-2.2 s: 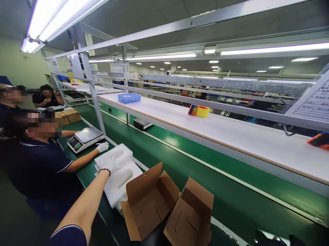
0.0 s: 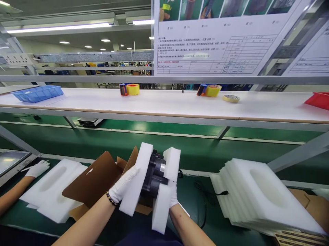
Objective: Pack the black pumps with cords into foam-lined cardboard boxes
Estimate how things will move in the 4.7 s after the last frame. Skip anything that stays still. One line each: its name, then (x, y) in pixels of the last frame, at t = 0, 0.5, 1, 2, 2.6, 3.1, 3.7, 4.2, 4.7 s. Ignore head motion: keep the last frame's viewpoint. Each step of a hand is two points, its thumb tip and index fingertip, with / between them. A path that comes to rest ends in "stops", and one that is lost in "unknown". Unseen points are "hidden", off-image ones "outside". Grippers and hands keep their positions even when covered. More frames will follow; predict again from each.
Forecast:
black pump: (154, 176) (151, 179) (147, 181) (154, 186) stops
black power cord with adapter: (198, 202) (198, 202) (172, 194) (180, 199) (180, 197) (182, 199) (181, 197) (180, 195) (177, 194)
white foam insert: (137, 178) (139, 180) (139, 174) (153, 177) stops
white foam insert: (166, 191) (158, 188) (152, 186) (146, 206) stops
left hand: (140, 168)/(146, 169) (143, 168)/(143, 169) (150, 187)/(144, 178) (155, 209)/(158, 189) (171, 196)/(174, 186) (174, 193)/(174, 190) (175, 191)/(175, 187) (174, 189)/(176, 189) (174, 186)/(176, 186)

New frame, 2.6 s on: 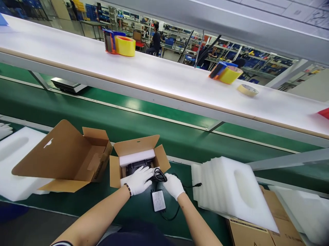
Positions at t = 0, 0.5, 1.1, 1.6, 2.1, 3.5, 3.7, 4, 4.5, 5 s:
black power cord with adapter: (160, 186) (162, 190) (161, 188) (160, 186) (158, 183) (155, 189) (156, 189) (158, 193) (158, 195) (159, 197)
left hand: (151, 182)/(157, 173) (155, 179)/(156, 176) (156, 176)/(157, 172) (155, 175)/(157, 174) (156, 171)/(159, 171) (150, 179)/(149, 180) (150, 180)/(152, 179) (151, 185)/(155, 182) (153, 180)/(153, 182) (137, 205)/(141, 207)
right hand: (165, 180)/(164, 180) (157, 189)/(161, 191) (162, 177)/(158, 177) (155, 172)/(158, 171) (159, 170)/(154, 164) (153, 166)/(153, 168) (153, 168)/(152, 170) (148, 171)/(149, 169) (160, 192)/(164, 193) (148, 212)/(150, 203)

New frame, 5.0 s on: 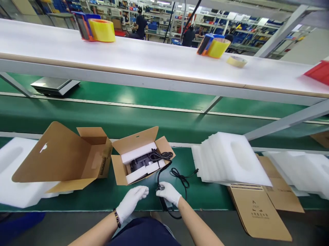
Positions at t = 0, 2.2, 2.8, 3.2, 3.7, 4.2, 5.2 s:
black power cord with adapter: (166, 179) (151, 155) (151, 159) (152, 159) (153, 157) (150, 157) (153, 159)
left hand: (146, 189)/(150, 191) (129, 151)/(130, 157) unknown
right hand: (158, 194)/(158, 186) (127, 167)/(130, 153) (125, 180)/(122, 168) (128, 180)/(124, 171) (125, 174)/(121, 165) (127, 172)/(123, 161) (128, 172)/(124, 168)

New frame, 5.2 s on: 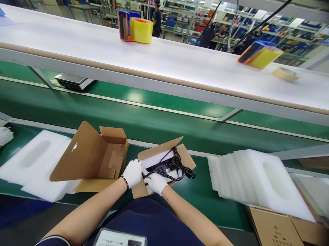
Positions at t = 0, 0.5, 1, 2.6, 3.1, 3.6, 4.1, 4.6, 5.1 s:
black power cord with adapter: (174, 169) (180, 177) (191, 177) (176, 167) (167, 169) (162, 166) (165, 165) (162, 165) (165, 171)
left hand: (140, 171)/(143, 168) (147, 171)/(149, 167) (173, 172)/(167, 161) (174, 171)/(171, 168) (171, 175)/(166, 170) (167, 172)/(162, 170) (170, 186)/(168, 178) (166, 188)/(167, 186) (156, 177)/(155, 169)
right hand: (147, 180)/(143, 174) (150, 185)/(148, 179) (186, 174)/(185, 169) (175, 162)/(172, 155) (172, 167)/(168, 160) (169, 168)/(165, 167) (169, 173)/(168, 174) (171, 167)/(170, 165) (168, 174)/(168, 170)

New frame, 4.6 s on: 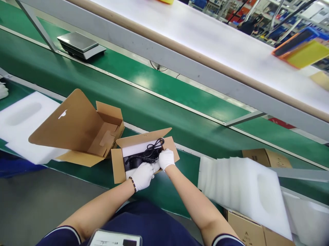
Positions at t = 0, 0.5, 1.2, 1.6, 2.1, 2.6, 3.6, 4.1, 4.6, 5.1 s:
black power cord with adapter: (153, 152) (154, 158) (154, 162) (153, 162) (153, 163) (160, 177) stops
brown cardboard box: (144, 158) (144, 158) (144, 158) (144, 158) (144, 158) (152, 162) (154, 161) stops
left hand: (153, 175)/(154, 173) (145, 163)/(146, 155) (148, 163)/(145, 153) (150, 163)/(149, 155) (152, 164)/(153, 154) (130, 170)/(125, 156) (152, 182)/(158, 166) stops
right hand: (162, 157)/(162, 156) (158, 163)/(158, 159) (158, 154)/(157, 147) (156, 159)/(155, 150) (153, 160)/(154, 151) (158, 171)/(160, 159) (172, 179)/(175, 168) (162, 174)/(161, 171) (170, 173)/(167, 175) (167, 170)/(167, 164)

